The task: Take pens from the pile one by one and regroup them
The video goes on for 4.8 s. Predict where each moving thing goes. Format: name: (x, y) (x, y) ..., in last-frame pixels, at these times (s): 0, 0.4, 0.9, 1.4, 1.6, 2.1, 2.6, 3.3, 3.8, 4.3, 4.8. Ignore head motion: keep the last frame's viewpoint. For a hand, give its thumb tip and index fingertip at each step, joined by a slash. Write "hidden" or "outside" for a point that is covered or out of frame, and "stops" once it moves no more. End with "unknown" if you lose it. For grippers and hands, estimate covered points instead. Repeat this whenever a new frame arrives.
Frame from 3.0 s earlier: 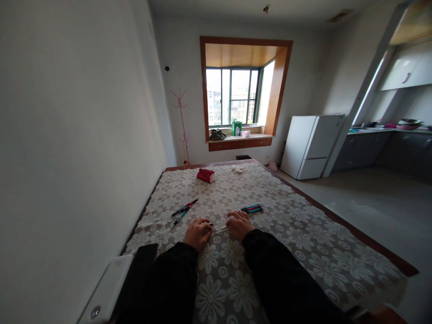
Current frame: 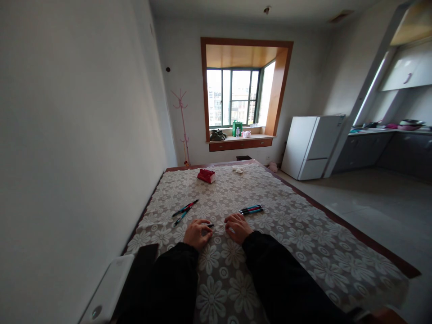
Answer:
left hand: (211, 233)/(213, 233) (211, 233)/(213, 233) (214, 231)/(215, 231) (206, 226)/(207, 221) (206, 228)/(209, 226) (208, 227)/(211, 225) stops

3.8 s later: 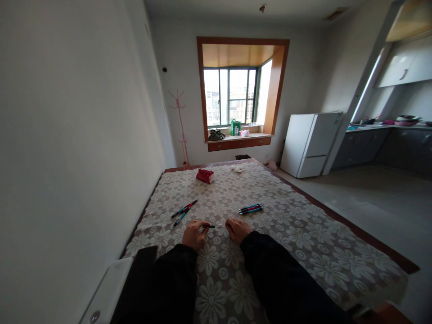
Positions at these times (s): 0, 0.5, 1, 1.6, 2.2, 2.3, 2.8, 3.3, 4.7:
left hand: (207, 228)/(210, 225) (207, 230)/(211, 226) (209, 230)/(213, 227) (210, 231)/(214, 227) (210, 232)/(215, 230) (212, 234)/(216, 231) (214, 235)/(219, 233) (209, 232)/(214, 230) (210, 237)/(221, 230)
right hand: (228, 227)/(226, 228) (228, 227)/(226, 228) (227, 228)/(225, 229) (224, 228)/(224, 224) (224, 228)/(225, 231) (223, 230)/(225, 234) (221, 234)/(219, 233) (226, 231)/(220, 222) (222, 233)/(219, 230)

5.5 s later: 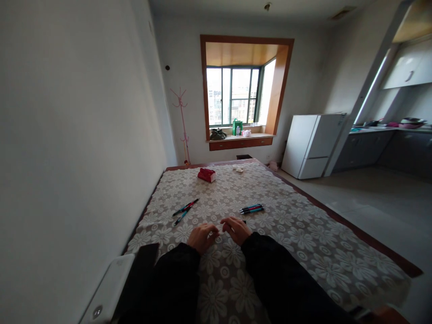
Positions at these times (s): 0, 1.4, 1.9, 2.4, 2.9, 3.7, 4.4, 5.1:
red pen barrel: (242, 221) (242, 221) (242, 221) (242, 221) (233, 223) (224, 227) (222, 230) hidden
left hand: (218, 234)/(218, 235) (215, 234)/(216, 234) (216, 233)/(217, 234) (217, 232)/(217, 233) (215, 230)/(215, 231) (215, 230)/(217, 231) (206, 240)/(218, 226) (211, 232)/(214, 229)
right hand: (225, 226)/(221, 224) (224, 232)/(223, 233) (222, 232)/(221, 232) (221, 232)/(219, 229) (234, 222)/(232, 222) (225, 229)/(224, 229) (223, 231)/(220, 230) (225, 228)/(223, 228)

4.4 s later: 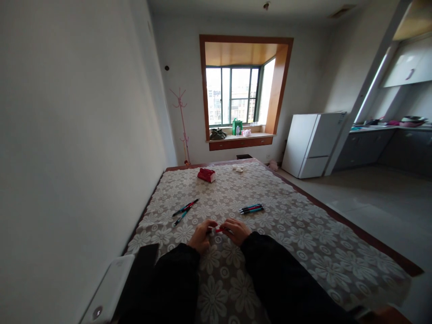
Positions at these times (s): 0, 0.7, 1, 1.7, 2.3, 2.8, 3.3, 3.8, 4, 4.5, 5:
red pen with black grip: (217, 230) (218, 228) (218, 228) (218, 228) (219, 226) (219, 226) (219, 225) (220, 226) (221, 222) (219, 224) (223, 221)
left hand: (206, 240)/(218, 226) (211, 232)/(214, 229) (212, 231)/(215, 228) (213, 230)/(215, 229) (212, 228)/(213, 226) (210, 221)/(211, 232) (211, 224)/(211, 223) (212, 225)/(212, 228) (212, 224)/(212, 230) (208, 222)/(207, 233) (212, 225)/(213, 230)
right hand: (223, 231)/(220, 230) (226, 228)/(224, 228) (225, 231)/(224, 227) (224, 229)/(224, 227) (224, 227)/(225, 227) (225, 226)/(224, 227) (225, 226)/(224, 227) (225, 226)/(224, 227) (226, 224)/(223, 223) (228, 222)/(228, 224) (236, 213)/(228, 217)

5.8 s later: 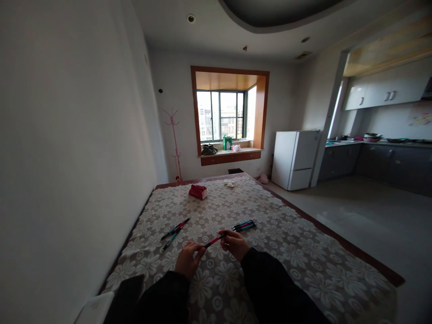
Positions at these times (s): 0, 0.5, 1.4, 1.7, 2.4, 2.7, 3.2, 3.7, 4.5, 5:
red pen with black grip: (214, 241) (208, 230) (203, 238) (204, 239) (206, 239) (208, 239) (211, 239) (214, 239) (240, 232) (244, 230)
left hand: (204, 248)/(206, 249) (196, 241)/(197, 239) (191, 236)/(190, 235) (191, 237)/(190, 237) (192, 238)/(192, 236) (195, 240)/(194, 239) (198, 243)/(197, 241) (201, 245)/(201, 245) (179, 246)/(179, 237) (175, 247)/(176, 238)
right hand: (227, 237)/(220, 233) (229, 232)/(228, 230) (227, 242)/(219, 240) (227, 243)/(217, 239) (224, 242)/(216, 239) (225, 243)/(217, 240) (240, 233)/(234, 231) (226, 237)/(224, 234) (245, 234)/(242, 232) (248, 230)/(247, 229)

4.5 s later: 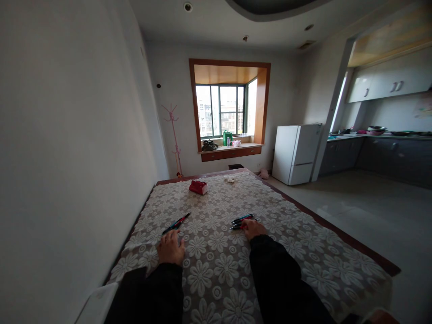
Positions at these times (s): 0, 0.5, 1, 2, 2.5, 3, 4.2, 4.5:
teal pen with black grip: hidden hidden (186, 234) (208, 240) (209, 247) stops
left hand: (180, 240)/(180, 232) (176, 241)/(177, 233) (179, 243)/(184, 232) (209, 245)/(207, 234) (207, 250)/(209, 248) (206, 243)/(208, 250) (209, 248)/(208, 251) (209, 251)/(210, 248)
right hand: (245, 228)/(242, 226) (247, 224)/(247, 224) (246, 226)/(246, 224) (215, 247)/(212, 239) (216, 250)/(211, 248) stops

